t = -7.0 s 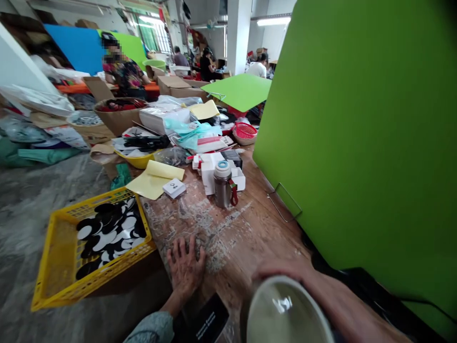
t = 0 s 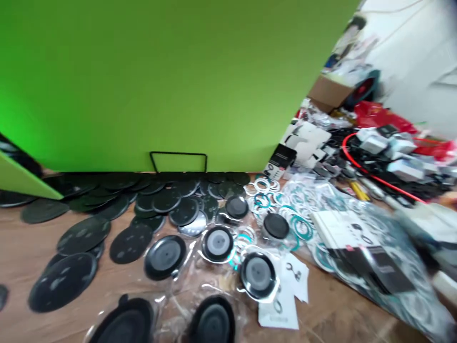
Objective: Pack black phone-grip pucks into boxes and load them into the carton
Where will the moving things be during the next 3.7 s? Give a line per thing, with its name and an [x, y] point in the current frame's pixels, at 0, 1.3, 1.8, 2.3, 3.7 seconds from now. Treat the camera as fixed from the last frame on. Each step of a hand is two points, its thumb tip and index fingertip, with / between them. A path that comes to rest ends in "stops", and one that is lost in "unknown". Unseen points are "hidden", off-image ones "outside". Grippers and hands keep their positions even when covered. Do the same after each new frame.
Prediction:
black puck in clear bag: [258, 274] [258, 274] [258, 274] [258, 274] [248, 222]
stack of white instruction cards: [278, 305] [278, 305] [284, 304] [282, 318] [269, 302]

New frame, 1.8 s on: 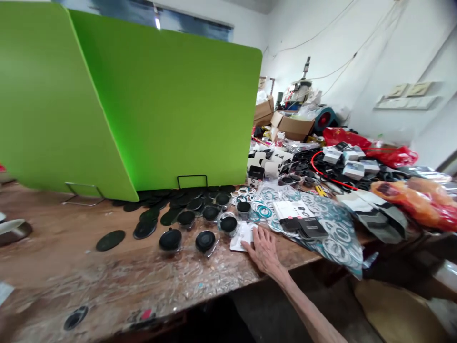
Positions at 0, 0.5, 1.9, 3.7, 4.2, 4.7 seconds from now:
black puck in clear bag: [228, 224] [228, 224] [227, 206] [216, 196] stops
right hand: [244, 241]/[252, 228] [236, 242]/[243, 220] [224, 212]/[225, 202] [292, 213]/[304, 202] unknown

